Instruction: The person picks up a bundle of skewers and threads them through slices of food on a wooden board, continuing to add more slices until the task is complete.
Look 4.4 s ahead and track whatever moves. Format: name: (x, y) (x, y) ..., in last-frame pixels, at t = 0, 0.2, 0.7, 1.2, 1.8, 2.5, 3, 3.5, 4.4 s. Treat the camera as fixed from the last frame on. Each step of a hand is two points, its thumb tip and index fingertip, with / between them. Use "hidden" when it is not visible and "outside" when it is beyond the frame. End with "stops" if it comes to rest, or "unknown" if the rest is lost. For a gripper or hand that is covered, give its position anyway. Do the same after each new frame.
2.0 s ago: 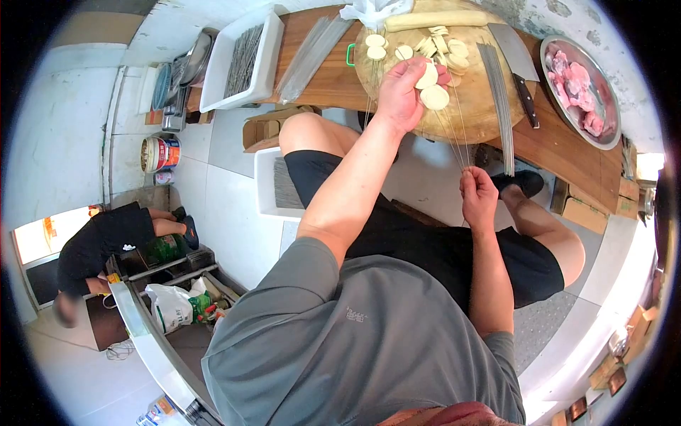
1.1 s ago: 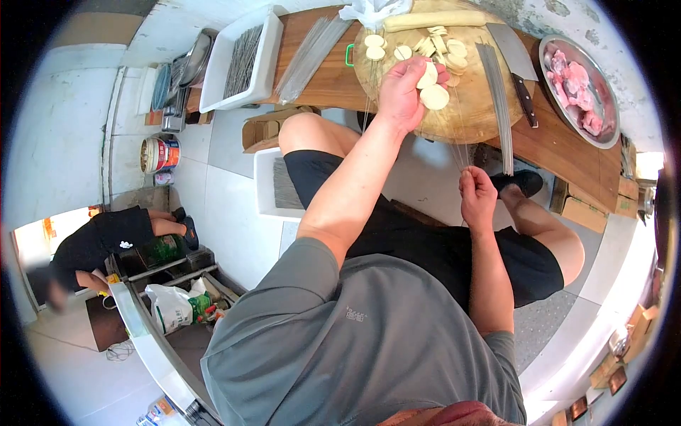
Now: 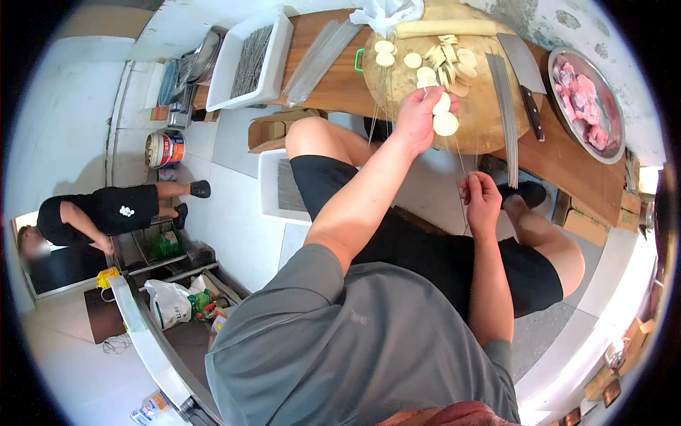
metal skewers loaded with two pale slices: (445, 124) (406, 91) (385, 62) (384, 56) stops
small bunch of thin metal skewers: hidden hidden hidden (514, 133) (502, 154) (457, 156) (458, 156) (461, 156) (464, 155)
round pale food slice: hidden (434, 92) (434, 92) (437, 92) (431, 97) (423, 82) (424, 80) (430, 81) (439, 87)
left hand: (436, 87)/(444, 91) (399, 58)/(403, 61) (412, 53)/(399, 42) (441, 95)/(434, 79) (431, 103)/(428, 85) (414, 84)/(420, 81) (417, 81)/(425, 78) (424, 82)/(430, 76) (427, 81)/(435, 83)
right hand: (473, 176)/(468, 176) (481, 177)/(476, 178) (524, 144)/(527, 147) (518, 137)/(521, 144) (499, 180)/(496, 173) (465, 195)/(463, 191) stops

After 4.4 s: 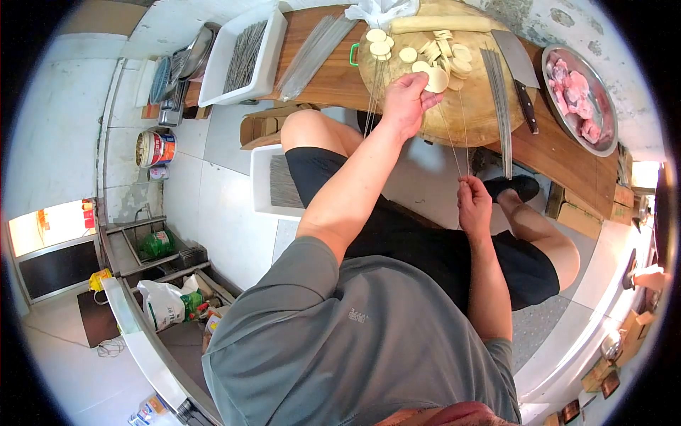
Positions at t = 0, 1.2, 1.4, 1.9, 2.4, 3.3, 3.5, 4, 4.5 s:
round pale food slice: (435, 80) (444, 87) (445, 90) (456, 111) (465, 111) (463, 118) (463, 117) (465, 117) (458, 118)
round pale food slice: (414, 85) (414, 85) (414, 85) (414, 85) (414, 85) (414, 85) (414, 85) (418, 87) (432, 83)
left hand: (424, 74)/(432, 76) (432, 76)/(441, 79) (434, 80)/(441, 83) (447, 103)/(454, 106) (431, 94)/(433, 96) (459, 116)/(462, 115) (452, 107)/(453, 110) (419, 89)/(410, 81) (425, 78)/(428, 79)
right hand: (462, 184)/(460, 181) (463, 181)/(459, 178) (461, 181)/(457, 179) (462, 176)/(459, 174) (471, 174)/(466, 170) (465, 172)/(457, 172) (467, 172)/(458, 173) (468, 171)/(461, 174) (463, 174)/(456, 177)

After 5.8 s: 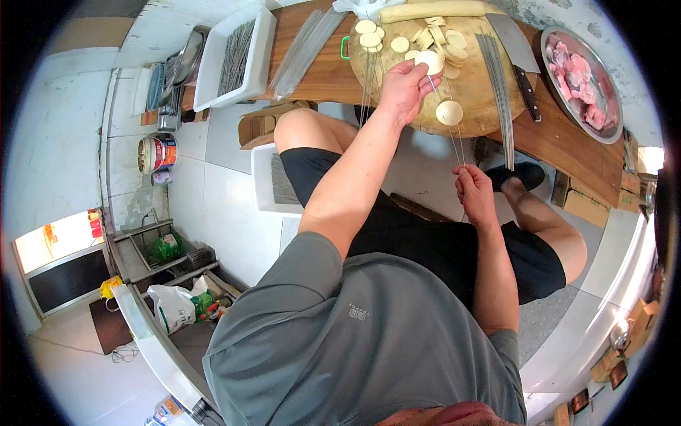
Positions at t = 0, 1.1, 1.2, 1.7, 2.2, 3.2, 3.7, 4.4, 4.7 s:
round pale food slice: (449, 113) (453, 112) (453, 112) (452, 111) (454, 114) (462, 116) (456, 124) stops
round pale food slice: (429, 63) (439, 73) (441, 75) (439, 74) (445, 81) (451, 87) (444, 91) (452, 101) (453, 100)
left hand: (425, 65)/(430, 61) (431, 70)/(441, 73) (431, 71)/(441, 75) (426, 65)/(437, 67) (432, 73)/(442, 75) (460, 109)/(460, 99) (446, 94)/(449, 89) (447, 97)/(457, 98) (452, 109)/(460, 110)

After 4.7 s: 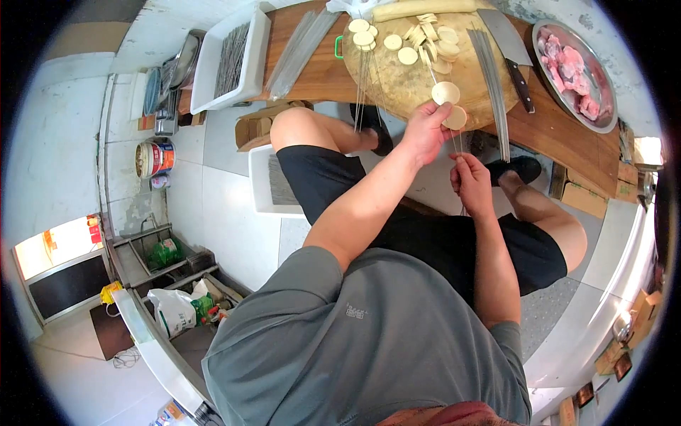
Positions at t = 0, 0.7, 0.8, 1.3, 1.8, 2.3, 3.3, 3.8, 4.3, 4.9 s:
small bunch of thin metal skewers: (456, 133) (437, 119) (435, 119) (433, 118) (434, 119) (439, 122) (443, 123) stops
round pale food slice: (454, 117) (411, 75) (410, 72) (408, 68) (410, 68) (419, 75) (426, 81) (432, 86) (428, 85) (434, 88)
round pale food slice: (446, 94) (398, 54) (396, 50) (395, 46) (397, 46) (407, 51) (413, 56) (419, 60) stops
left hand: (445, 102)/(454, 103) (414, 68)/(412, 59) (413, 66)/(410, 55) (412, 61)/(409, 51) (415, 63)/(413, 52) (427, 69)/(424, 60) (427, 69)/(430, 65) (431, 73)/(435, 71) (419, 64)/(429, 62) (427, 69)/(436, 67)

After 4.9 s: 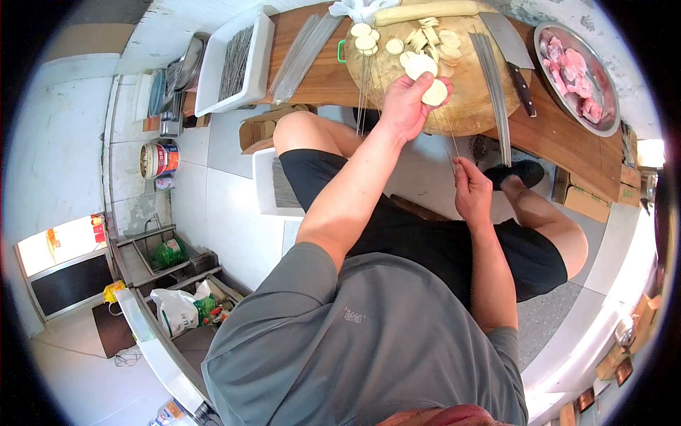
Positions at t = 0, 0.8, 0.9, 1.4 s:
round pale food slice: (421, 68) (428, 74) stops

